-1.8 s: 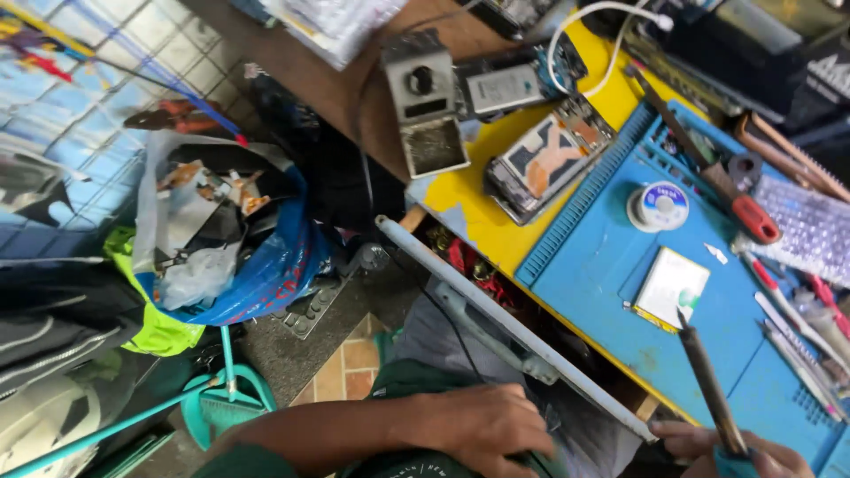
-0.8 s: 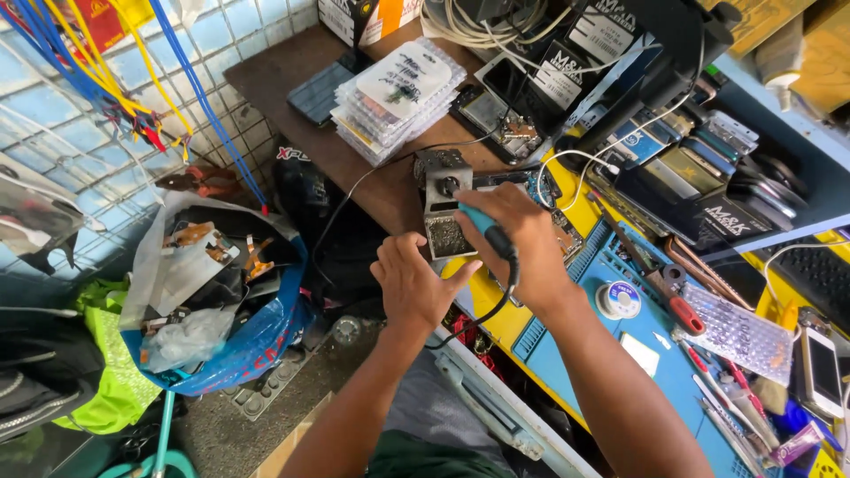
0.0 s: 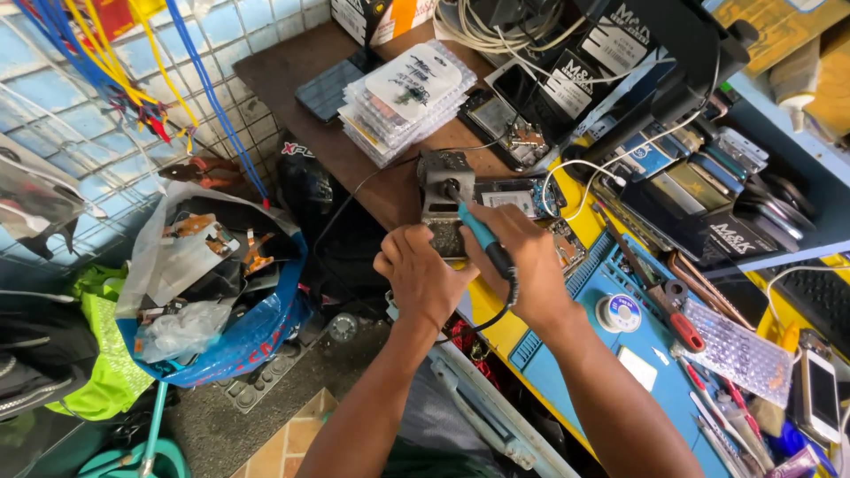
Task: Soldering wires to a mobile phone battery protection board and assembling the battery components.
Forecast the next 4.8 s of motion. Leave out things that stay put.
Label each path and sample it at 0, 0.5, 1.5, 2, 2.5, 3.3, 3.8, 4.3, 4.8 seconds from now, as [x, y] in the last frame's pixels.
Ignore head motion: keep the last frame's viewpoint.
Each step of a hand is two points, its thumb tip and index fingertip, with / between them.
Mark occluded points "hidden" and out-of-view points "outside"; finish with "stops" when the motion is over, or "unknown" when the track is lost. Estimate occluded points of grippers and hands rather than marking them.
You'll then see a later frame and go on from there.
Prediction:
teal-handled soldering iron: [475, 228] [405, 221] [436, 181] stops
solder wire spool with blue label: [619, 313] [619, 313] [619, 313] [630, 328] [648, 303] [676, 264] stops
silver phone battery with yellow edges: [637, 368] [637, 368] [637, 368] [637, 368] [637, 368] [658, 400] [760, 344] [700, 401] [719, 405]
left hand: [470, 251]/[431, 247] [417, 255]/[378, 222] [490, 314]/[499, 292] [637, 336]/[660, 316] [681, 290]/[710, 297] [651, 368]/[681, 372] [731, 365]/[755, 321] [720, 352]/[722, 357] [705, 371]/[712, 371]
right hand: [465, 233]/[464, 210] [437, 221]/[428, 203] [700, 382]/[705, 369] [740, 456]/[733, 455] [739, 463]/[728, 464] [739, 439]/[727, 437] [762, 362]/[750, 345] [720, 397]/[696, 394] [719, 398]/[705, 405]

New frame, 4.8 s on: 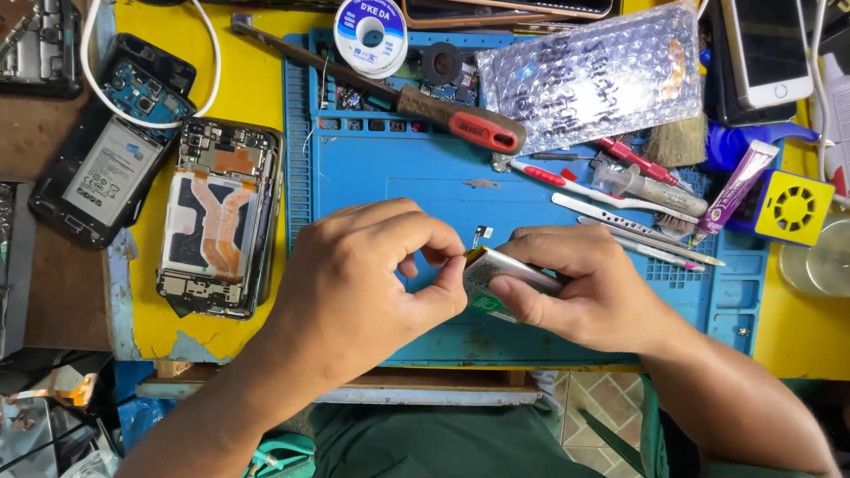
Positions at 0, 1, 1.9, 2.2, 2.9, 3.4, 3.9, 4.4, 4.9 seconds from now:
silver phone battery with yellow edges: [509, 285] [514, 299] [515, 299] [494, 288] [485, 354] [502, 264] [466, 264] [462, 261] [452, 259]
red and white toothbrush: [595, 194] [595, 194] [595, 194] [595, 194] [595, 194] [595, 194] [595, 194] [559, 189] [519, 278]
left hand: [452, 258]/[450, 263] [466, 276]/[474, 278] [450, 293]/[452, 298] [453, 290]/[445, 282] [450, 342]/[464, 340] [383, 278]/[396, 259] [400, 310]/[429, 293] [405, 308]/[423, 287] [416, 303]/[418, 290]
right hand: [495, 286]/[497, 289] [516, 287]/[505, 293] [514, 290]/[508, 291] [514, 282]/[507, 286] [499, 327]/[465, 344] [554, 261]/[495, 273] [571, 273]/[522, 256] [571, 197]/[570, 180] [488, 281]/[475, 256]

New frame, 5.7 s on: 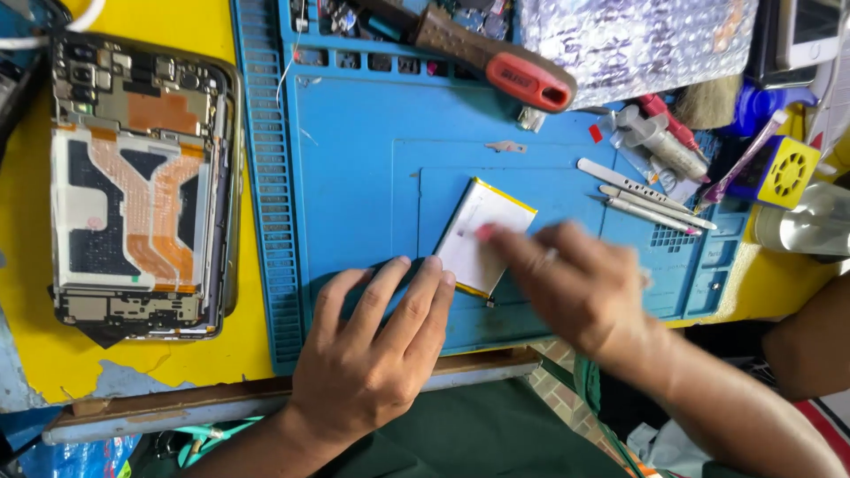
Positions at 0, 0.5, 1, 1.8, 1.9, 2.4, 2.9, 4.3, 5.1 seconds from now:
silver phone battery with yellow edges: [483, 239] [487, 240] [488, 240] [491, 237] [492, 239] [499, 271] [509, 257] [492, 198] [471, 232]
red and white toothbrush: [551, 254] [561, 242] [573, 235] [598, 252] [584, 267] [616, 232] [636, 266] [639, 226] [590, 254]
left hand: [447, 293]/[447, 277] [450, 296]/[451, 280] [447, 300]/[452, 277] [441, 301]/[456, 276] [441, 301]/[455, 276] [491, 310]/[477, 267] [470, 281]/[517, 239] [517, 244]/[550, 224] [450, 311]/[466, 277]
right hand: [515, 244]/[505, 218] [510, 239]/[504, 210] [525, 234]/[518, 206] [541, 262]/[537, 236] [544, 255]/[539, 227] [594, 231]/[596, 209] [589, 266]/[594, 245] [621, 227]/[626, 214] [527, 245]/[524, 239]

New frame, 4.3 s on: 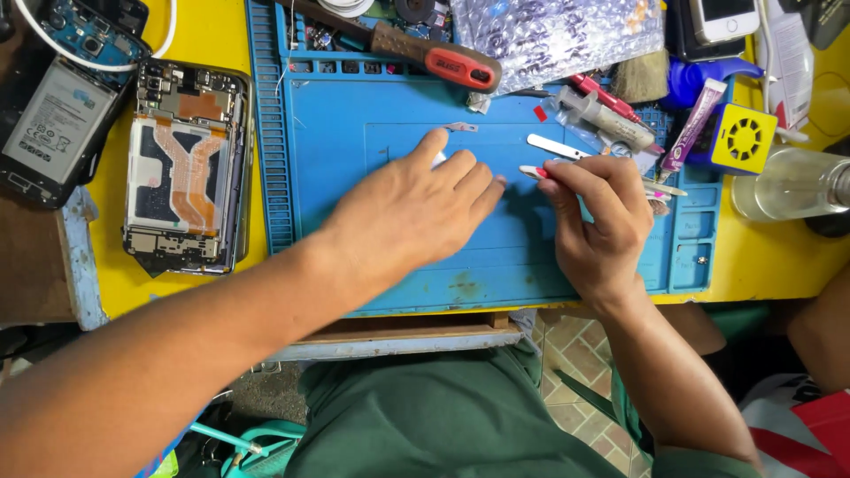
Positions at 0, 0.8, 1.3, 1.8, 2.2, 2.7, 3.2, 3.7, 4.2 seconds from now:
silver phone battery with yellow edges: [440, 162] [421, 188] [418, 193] [444, 202] [459, 276] [439, 250] [448, 336] [442, 296] [469, 220]
red and white toothbrush: [587, 189] [550, 221] [534, 171] [557, 134] stops
left hand: [464, 200]/[493, 183] [406, 253]/[418, 224] [404, 254]/[413, 226] [432, 249]/[469, 171] [456, 314]/[472, 223] [404, 297]/[414, 250] [428, 328]/[439, 308] [402, 313]/[398, 275] [131, 167]/[121, 157]
right hand: [549, 177]/[551, 165] [474, 201]/[469, 194] [462, 154]/[463, 143] [534, 135]/[523, 117] [531, 231]/[498, 206] [469, 268]/[458, 240] [465, 330]/[446, 317] [458, 283]/[449, 279] [479, 230]/[487, 209]

